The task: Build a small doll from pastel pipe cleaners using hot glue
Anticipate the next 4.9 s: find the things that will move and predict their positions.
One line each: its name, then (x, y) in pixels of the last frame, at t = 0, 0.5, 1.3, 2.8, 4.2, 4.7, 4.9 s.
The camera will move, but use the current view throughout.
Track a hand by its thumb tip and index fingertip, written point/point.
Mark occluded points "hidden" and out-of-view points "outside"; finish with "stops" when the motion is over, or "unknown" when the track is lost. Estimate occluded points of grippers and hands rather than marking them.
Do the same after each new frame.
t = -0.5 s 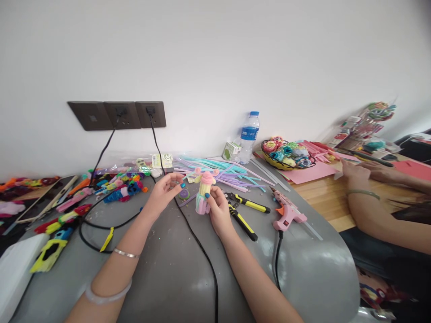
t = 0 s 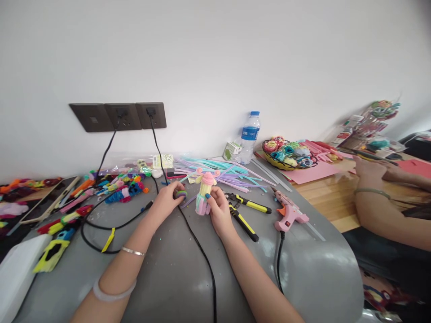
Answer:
pastel pipe cleaner doll: (205, 191) (219, 187) (214, 191) (205, 194) (191, 183) (190, 180) (188, 181)
purple and green pipe cleaner disc: (181, 193) (193, 204) (202, 208) stops
pink hot glue gun: (290, 211) (290, 211) (290, 211) (290, 211) (294, 210) (304, 218) (306, 214)
left hand: (184, 196)/(184, 191) (196, 198)/(196, 197) (200, 216)/(204, 201) (190, 206)/(200, 197) (196, 191)/(196, 182) (195, 190)/(195, 182) (193, 189)/(194, 180)
right hand: (206, 194)/(207, 194) (218, 191)/(219, 181) (213, 192)/(217, 179) (203, 197)/(205, 190) (283, 220)/(287, 221) (303, 228)/(305, 229) (305, 229)/(300, 222)

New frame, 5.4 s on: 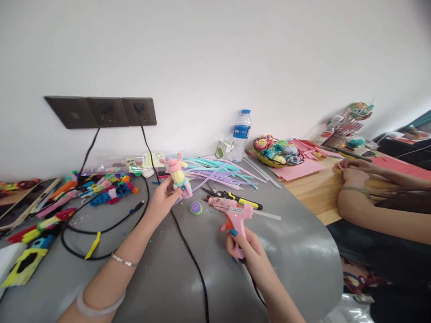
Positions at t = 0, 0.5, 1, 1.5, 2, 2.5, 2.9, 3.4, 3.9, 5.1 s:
pink hot glue gun: (235, 212) (221, 212) (223, 212) (222, 213) (223, 214) (222, 213) (222, 213) (228, 213) (226, 212) (230, 214)
right hand: (231, 226)/(221, 232) (218, 225)/(219, 240) (219, 225)/(225, 244) (217, 227)/(223, 246) (219, 229)/(214, 232) (219, 226)/(222, 239) (217, 228)/(220, 237) (223, 229)/(222, 238) (223, 225)/(219, 233) (226, 228)/(231, 246)

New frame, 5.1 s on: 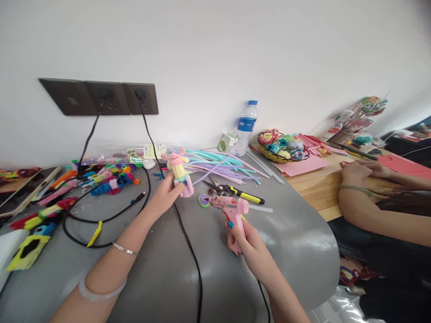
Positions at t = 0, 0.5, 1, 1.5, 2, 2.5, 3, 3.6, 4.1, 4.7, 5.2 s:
pastel pipe cleaner doll: (179, 173) (188, 183) (191, 186) (192, 187) (192, 188) (192, 188) (192, 190) (193, 190) (193, 190) (192, 191) (186, 181)
pink hot glue gun: (233, 207) (235, 208) (236, 208) (235, 206) (232, 206) (236, 208) (241, 204) (231, 207) (236, 207) (244, 206) (301, 209)
left hand: (186, 184)/(188, 176) (192, 194)/(192, 191) (194, 197)/(196, 196) (193, 196)/(195, 195) (192, 196)/(192, 198) (194, 198)/(195, 198) (193, 200)/(195, 200) (193, 201)/(197, 201) (194, 201)/(197, 199) (195, 204)/(197, 201) (189, 193)/(192, 186)
right hand: (228, 221)/(232, 239) (229, 222)/(238, 246) (231, 223)/(238, 243) (231, 220)/(233, 235) (226, 221)/(235, 239) (232, 224)/(241, 243) (237, 218)/(242, 239) (226, 220)/(235, 240) (232, 222)/(241, 242) (241, 220)/(244, 238) (298, 209)/(288, 219)

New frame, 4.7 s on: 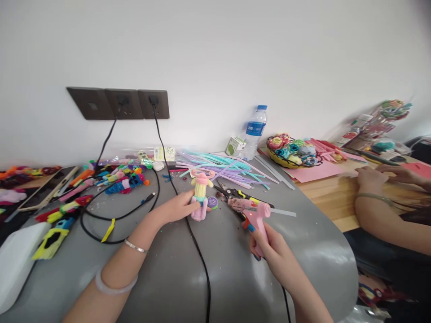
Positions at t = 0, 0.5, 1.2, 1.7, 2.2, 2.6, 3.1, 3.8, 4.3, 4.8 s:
pastel pipe cleaner doll: (200, 193) (195, 183) (201, 178) (217, 184) stops
pink hot glue gun: (253, 211) (313, 217) (306, 215) (303, 213) stops
left hand: (203, 206)/(205, 203) (198, 195)/(200, 188) (201, 187)/(201, 177) (213, 193)/(216, 182) (211, 196)/(216, 187) (211, 196)/(216, 189) (210, 196)/(215, 188) (209, 196)/(214, 187) (211, 199)/(217, 189) (209, 199)/(213, 187)
right hand: (250, 224)/(252, 243) (310, 216)/(299, 227) (301, 213)/(301, 236) (301, 215)/(301, 236) (296, 215)/(302, 240) (293, 219)/(300, 243) (298, 222)/(308, 247) (217, 192)/(217, 189) (212, 199)/(217, 181) (218, 197)/(216, 187)

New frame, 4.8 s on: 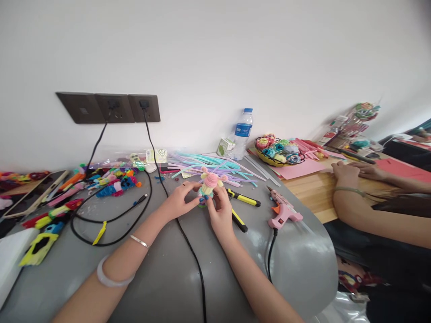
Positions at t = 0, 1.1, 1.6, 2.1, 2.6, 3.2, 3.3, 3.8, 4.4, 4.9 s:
pastel pipe cleaner doll: (208, 187) (201, 188) (200, 186) (199, 186) (200, 187) (204, 189) stops

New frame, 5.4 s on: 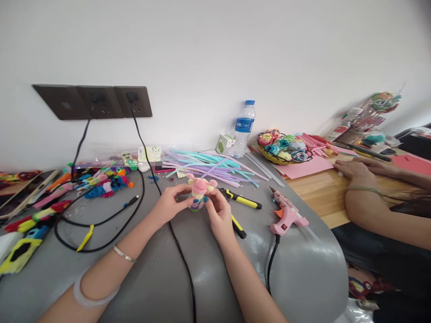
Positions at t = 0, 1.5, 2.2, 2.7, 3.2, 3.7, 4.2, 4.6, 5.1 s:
pastel pipe cleaner doll: (199, 191) (198, 191) (198, 192) (194, 190) (181, 182) (176, 181) stops
purple and green pipe cleaner disc: (196, 207) (195, 208) (195, 208) (195, 207) (195, 199) (201, 187) stops
left hand: (196, 199)/(199, 191) (195, 198)/(199, 190) (195, 200)/(199, 193) (194, 195)/(195, 189) (180, 179)/(180, 181) (180, 181)/(177, 174) (181, 182)/(178, 173) (182, 184)/(177, 173) (183, 184)/(177, 176)
right hand: (205, 197)/(203, 194) (203, 199)/(202, 192) (204, 198)/(203, 192) (203, 198)/(200, 190) (195, 204)/(198, 192) (206, 197)/(201, 188) (204, 198)/(201, 184) (202, 200)/(199, 184) (202, 201)/(198, 185)

